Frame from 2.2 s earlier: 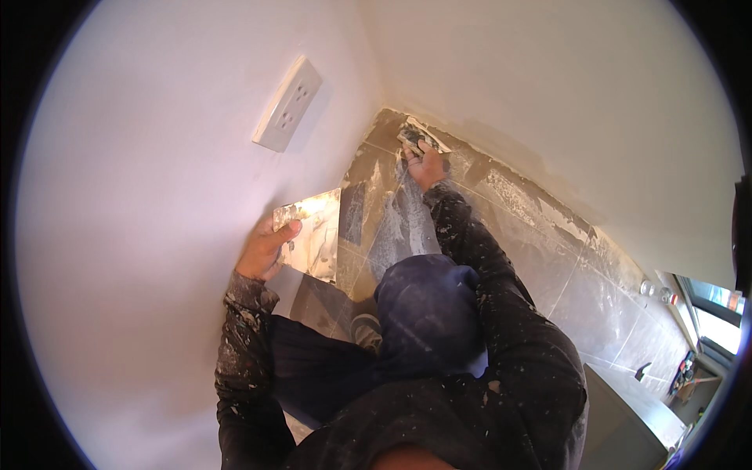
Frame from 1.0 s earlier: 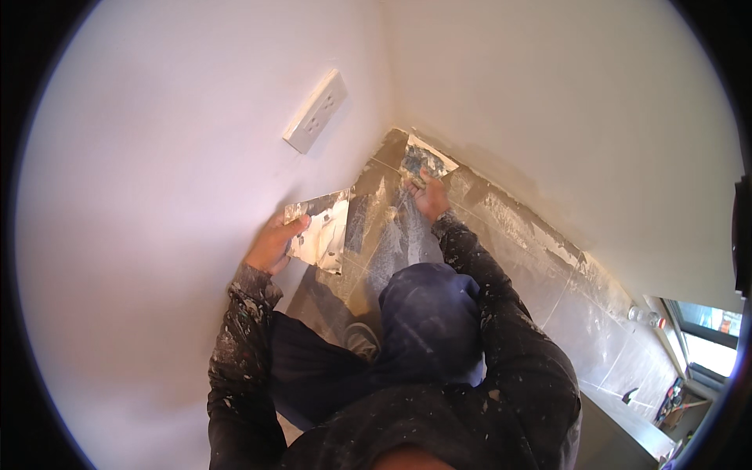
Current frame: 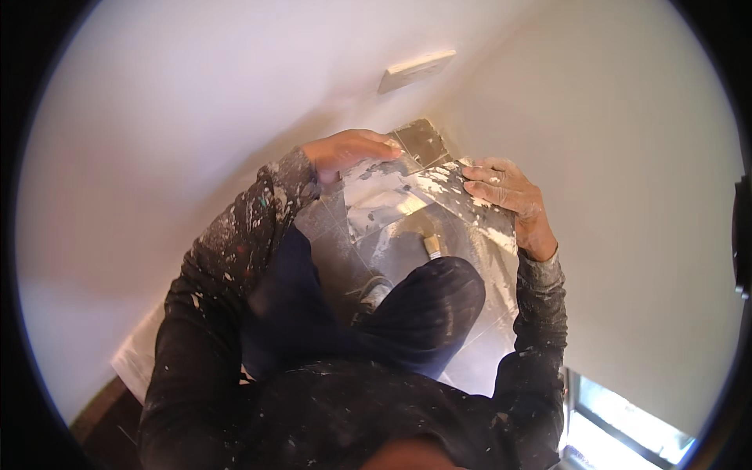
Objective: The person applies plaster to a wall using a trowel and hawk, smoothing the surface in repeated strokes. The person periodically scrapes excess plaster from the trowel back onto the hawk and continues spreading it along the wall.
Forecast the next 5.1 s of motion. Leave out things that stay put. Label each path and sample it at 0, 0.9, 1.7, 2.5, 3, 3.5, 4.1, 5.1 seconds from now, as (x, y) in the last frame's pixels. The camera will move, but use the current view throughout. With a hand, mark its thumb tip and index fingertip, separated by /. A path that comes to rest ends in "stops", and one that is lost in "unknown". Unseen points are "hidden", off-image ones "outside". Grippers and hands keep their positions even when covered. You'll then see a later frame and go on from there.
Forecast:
wide metal scraper loaded with plaster (hawk): (378, 194) (382, 175) (393, 147) (392, 155) (339, 176) (333, 181) stops
dark plaster-stained scraper trowel: (468, 199) (524, 172) (452, 180) (458, 198) (433, 177) (438, 160) (445, 149) (445, 151)
left hand: (396, 151)/(403, 161) (385, 142)/(391, 148) (366, 116)/(397, 122) (374, 113)/(391, 126) (332, 147)/(341, 153) (331, 152)/(332, 161) (329, 151)/(337, 156) (329, 150)/(337, 153)
right hand: (476, 212)/(468, 185) (517, 186)/(511, 178) (473, 203)/(465, 169) (477, 231)/(454, 195) (437, 186)/(428, 180) (438, 166)/(436, 158) (455, 156)/(451, 147) (453, 158)/(450, 151)

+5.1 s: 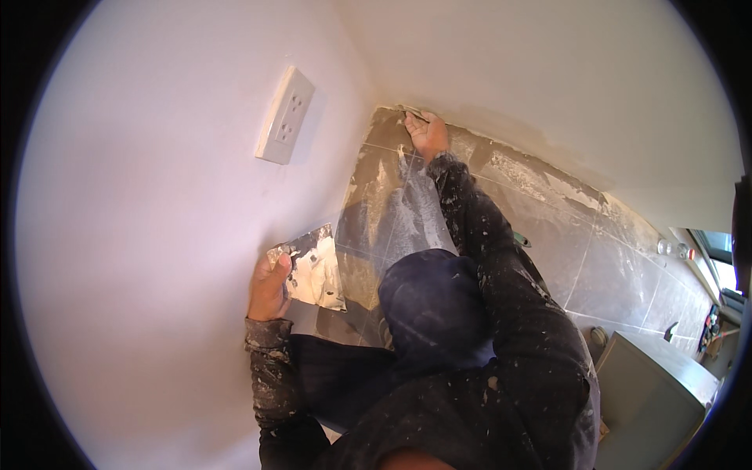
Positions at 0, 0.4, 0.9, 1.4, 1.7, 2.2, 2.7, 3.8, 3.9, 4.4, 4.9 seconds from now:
wide metal scraper loaded with plaster (hawk): (310, 268) (311, 267) (310, 259) (312, 213) (316, 216) (317, 252) (317, 251) (316, 250) (317, 247) (314, 200) (324, 203)
dark plaster-stained scraper trowel: (415, 115) (414, 128) (438, 141) (389, 227) (388, 198) (410, 131) (398, 116) (400, 99) (404, 110) (371, 223) (467, 179)
left hand: (284, 255)/(297, 243) (282, 254)/(295, 243) (284, 243)/(297, 234) (277, 207)/(298, 189) (279, 207)/(300, 194) (292, 236)/(307, 232) (294, 238)/(307, 231) (292, 233)/(306, 226) (289, 233)/(307, 226) (279, 208)/(299, 186) (277, 207)/(297, 183)
right hand: (426, 115)/(419, 111) (415, 133)/(411, 128) (445, 147)/(432, 141) (437, 215)/(363, 225) (434, 202)/(385, 197) (413, 133)/(401, 133) (399, 118)/(390, 115) (402, 101)/(393, 97) (405, 119)/(398, 113) (426, 233)/(378, 233) (476, 192)/(446, 167)

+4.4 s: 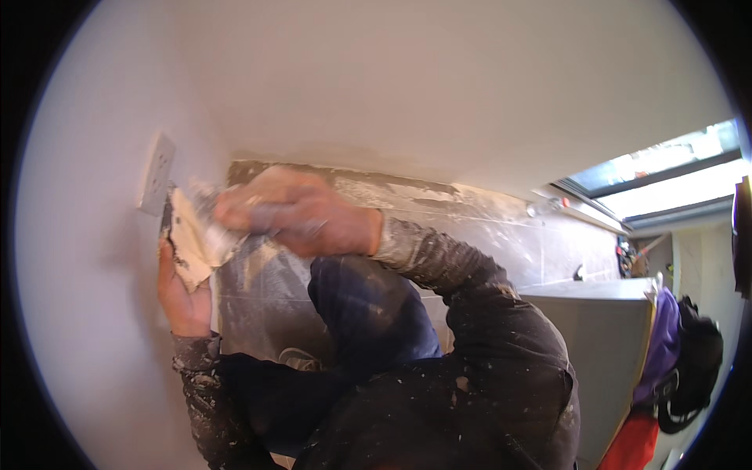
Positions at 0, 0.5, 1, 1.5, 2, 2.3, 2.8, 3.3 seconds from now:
wide metal scraper loaded with plaster (hawk): (190, 239) (197, 235) (209, 256) (182, 281) (189, 289) stops
dark plaster-stained scraper trowel: (226, 221) (298, 190) (275, 221) (319, 198) (272, 159) (307, 147) (277, 147) (307, 155)
left hand: (165, 247)/(178, 229) (163, 243)/(176, 224) (172, 244)/(186, 228) (151, 273)/(163, 261) (159, 277)/(172, 263) stops
right hand: (268, 227)/(229, 222) (308, 199)/(280, 184) (311, 232)/(272, 248) (333, 192)/(321, 180) (280, 193)/(277, 183) (312, 163)/(305, 154) (281, 181)/(277, 167) (313, 189)/(311, 176)

